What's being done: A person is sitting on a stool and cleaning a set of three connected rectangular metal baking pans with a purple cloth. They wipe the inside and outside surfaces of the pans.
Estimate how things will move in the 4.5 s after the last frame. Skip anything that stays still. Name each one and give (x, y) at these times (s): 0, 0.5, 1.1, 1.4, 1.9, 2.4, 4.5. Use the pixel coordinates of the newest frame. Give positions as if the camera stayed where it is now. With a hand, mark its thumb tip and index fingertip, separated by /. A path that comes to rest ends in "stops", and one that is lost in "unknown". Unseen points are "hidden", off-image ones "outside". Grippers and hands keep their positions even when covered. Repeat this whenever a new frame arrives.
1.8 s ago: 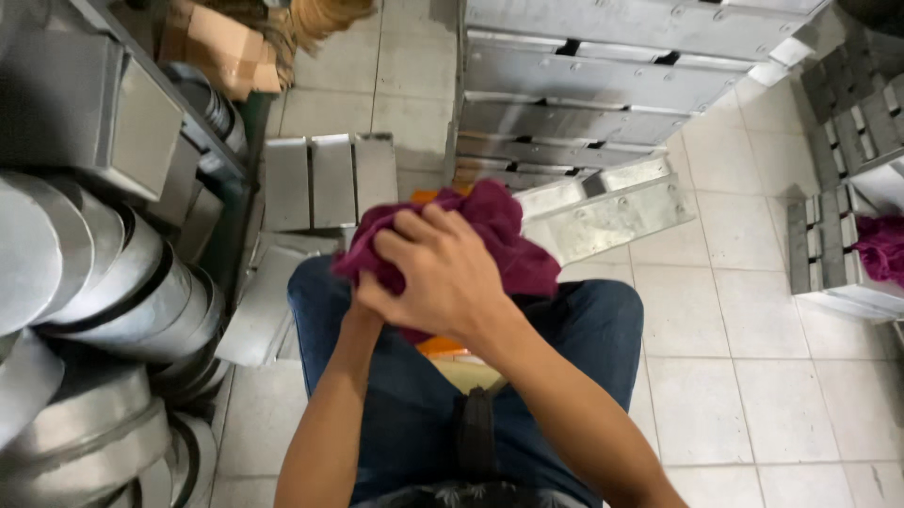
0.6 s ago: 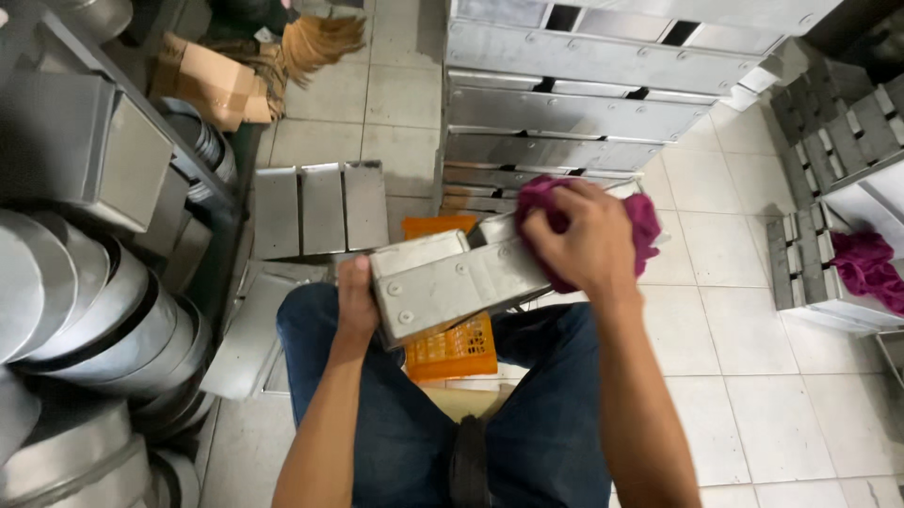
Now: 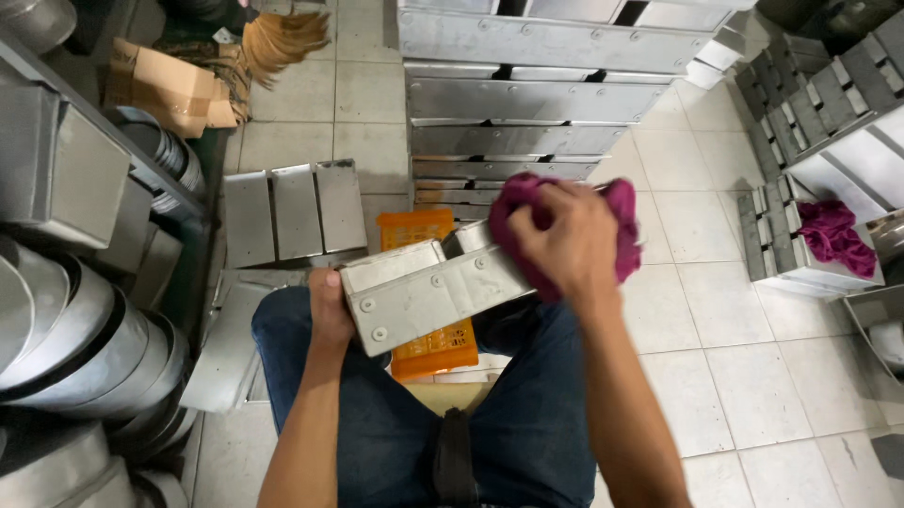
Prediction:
three connected metal loaf pans: (483, 271) (473, 270) (467, 265) (485, 258) (473, 256) (485, 270) (475, 219)
purple cloth: (562, 233) (558, 229) (535, 235) (487, 253) (604, 208) (628, 235) (770, 147)
left hand: (344, 275)/(353, 311) (318, 278)/(340, 300) (303, 277)/(328, 302) (330, 268)/(356, 290) (305, 273)/(342, 274) (330, 276)/(369, 272) (257, 252)/(283, 227)
right hand: (511, 222)/(527, 227) (512, 226)/(524, 225) (495, 240)/(509, 238) (432, 276)/(447, 269) (588, 191)/(600, 196) (569, 229)/(581, 231) (671, 168)/(708, 180)

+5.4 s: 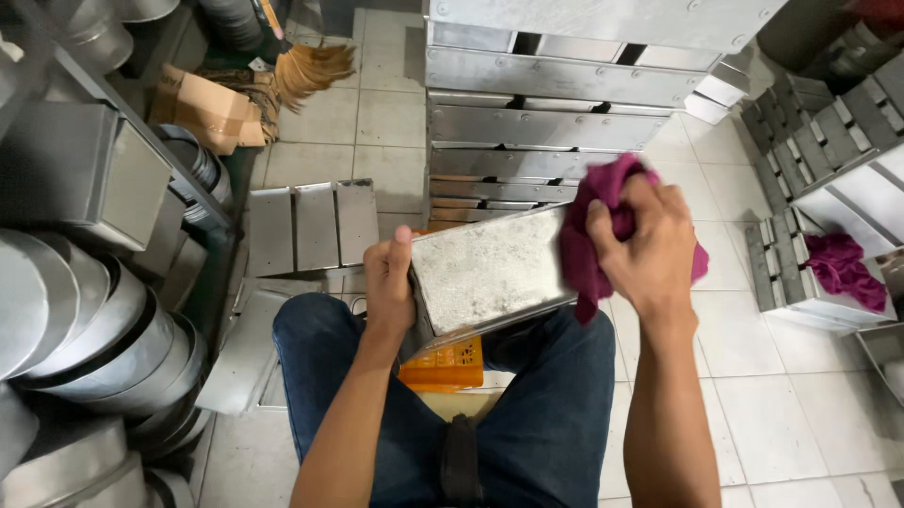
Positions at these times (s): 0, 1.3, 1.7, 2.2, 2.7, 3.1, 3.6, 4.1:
three connected metal loaf pans: (511, 275) (495, 246) (444, 279) (454, 301) (472, 293) (457, 316) (456, 328) (452, 316)
purple cloth: (614, 233) (690, 217) (578, 292) (563, 318) (582, 324) (569, 372) (527, 248) (482, 228)
left hand: (406, 239)/(414, 285) (351, 212)/(365, 252) (283, 200)/(327, 204) (314, 229)/(344, 252) (365, 231)/(364, 231) (371, 221)/(379, 221) (370, 237)/(365, 242) (368, 234)/(365, 236)
right hand: (590, 214)/(610, 206) (713, 213)/(712, 199) (590, 260)/(584, 260) (545, 289)/(557, 301) (577, 294)/(584, 310) (565, 337)/(576, 348) (539, 230)/(544, 232) (475, 230)/(484, 223)

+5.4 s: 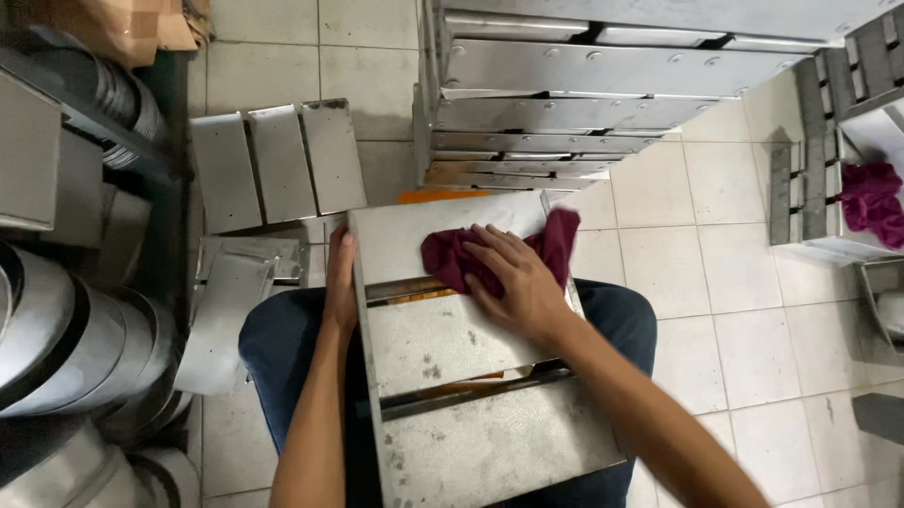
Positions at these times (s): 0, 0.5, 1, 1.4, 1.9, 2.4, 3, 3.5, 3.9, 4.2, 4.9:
purple cloth: (497, 254) (381, 258) (517, 252) (442, 248) (533, 255) (481, 260) (519, 322) (397, 359) (511, 328) (531, 317) (408, 354)
left hand: (357, 241)/(361, 223) (338, 256)/(350, 238) (349, 243)/(358, 222) (348, 242)/(354, 222) (352, 243)/(354, 224) (343, 248)/(344, 227) (342, 247)/(354, 228) (341, 257)/(349, 233) (340, 248)/(349, 230) stops
right hand: (472, 281)/(469, 250) (351, 302)/(328, 271) (511, 299)/(508, 289) (391, 328)/(392, 312) (497, 299)/(513, 294) (446, 312)/(449, 302) (514, 333)/(514, 287) (357, 344)/(384, 328) (489, 322)/(509, 303) (539, 299)/(521, 279) (374, 344)/(375, 327)

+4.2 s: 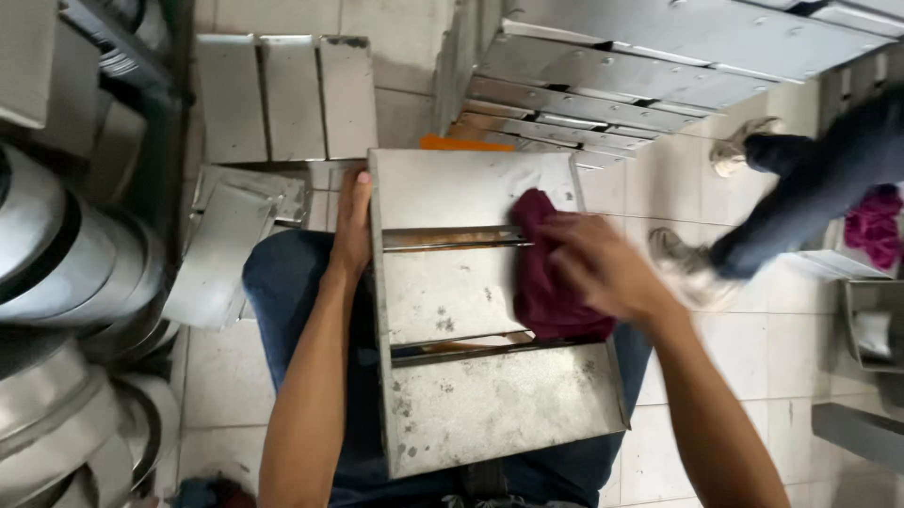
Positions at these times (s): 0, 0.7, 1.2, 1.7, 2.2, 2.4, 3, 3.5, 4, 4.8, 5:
three connected metal loaf pans: (494, 296) (490, 296) (491, 295) (494, 285) (465, 270) (473, 266) (469, 264) (471, 269) (470, 269) (481, 290) (477, 286)
purple cloth: (557, 275) (425, 298) (554, 282) (479, 296) (535, 361) (505, 351) (518, 355) (434, 347) (531, 349) (539, 395) (433, 364)
left hand: (365, 182)/(374, 168) (362, 183)/(368, 169) (365, 184)/(374, 175) (376, 227)/(347, 197) (377, 277)/(355, 244) (380, 279)/(364, 248) (375, 287)/(366, 265) (376, 291)/(357, 257) (376, 292)/(370, 266) (382, 312)/(386, 298) (374, 318)/(381, 298)
right hand: (569, 258)/(552, 235) (392, 283)/(391, 268) (542, 276)/(533, 259) (460, 327)/(458, 313) (519, 384)/(525, 367) (482, 374)/(496, 363) (490, 358)/(515, 375) (409, 381)/(419, 356) (486, 369)/(505, 376) (501, 434)/(497, 384) (380, 408)/(373, 375)

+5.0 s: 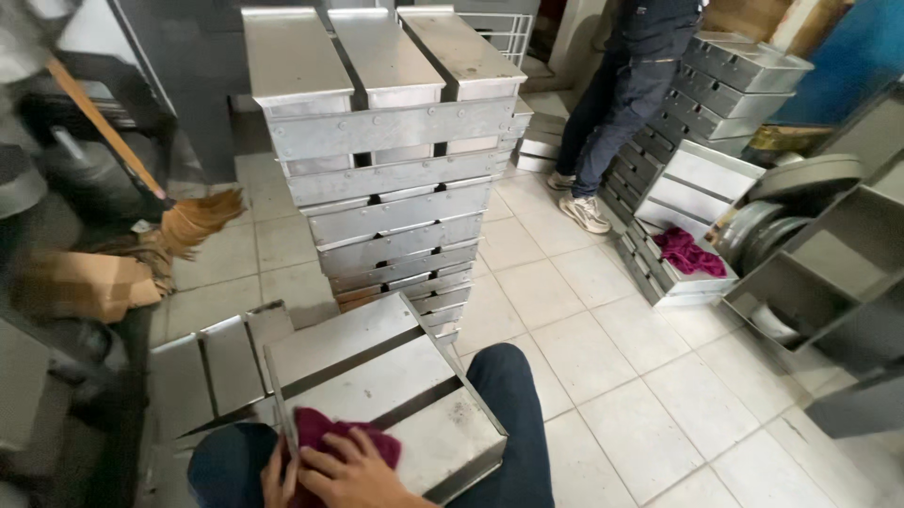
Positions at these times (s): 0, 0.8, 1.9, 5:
purple cloth: (339, 452) (382, 422) (378, 380) (344, 378)
left hand: (305, 466)/(306, 444) (305, 454)/(289, 438) (301, 398)/(295, 405) (298, 442)/(281, 433)
right hand: (305, 504)/(293, 479) (344, 455)/(349, 428) (357, 419)/(366, 383) (340, 369)/(356, 370)

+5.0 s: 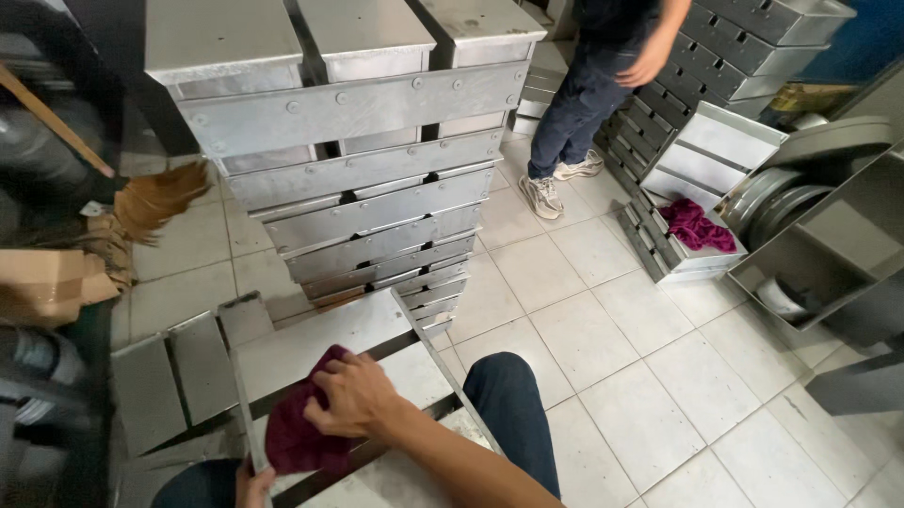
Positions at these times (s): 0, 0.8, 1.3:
three connected metal loaf pans: (360, 416) (267, 430) (150, 448)
purple cloth: (314, 416) (471, 398) (414, 408)
right hand: (307, 409)/(329, 401) (485, 350)/(468, 358) (440, 330)/(378, 358)

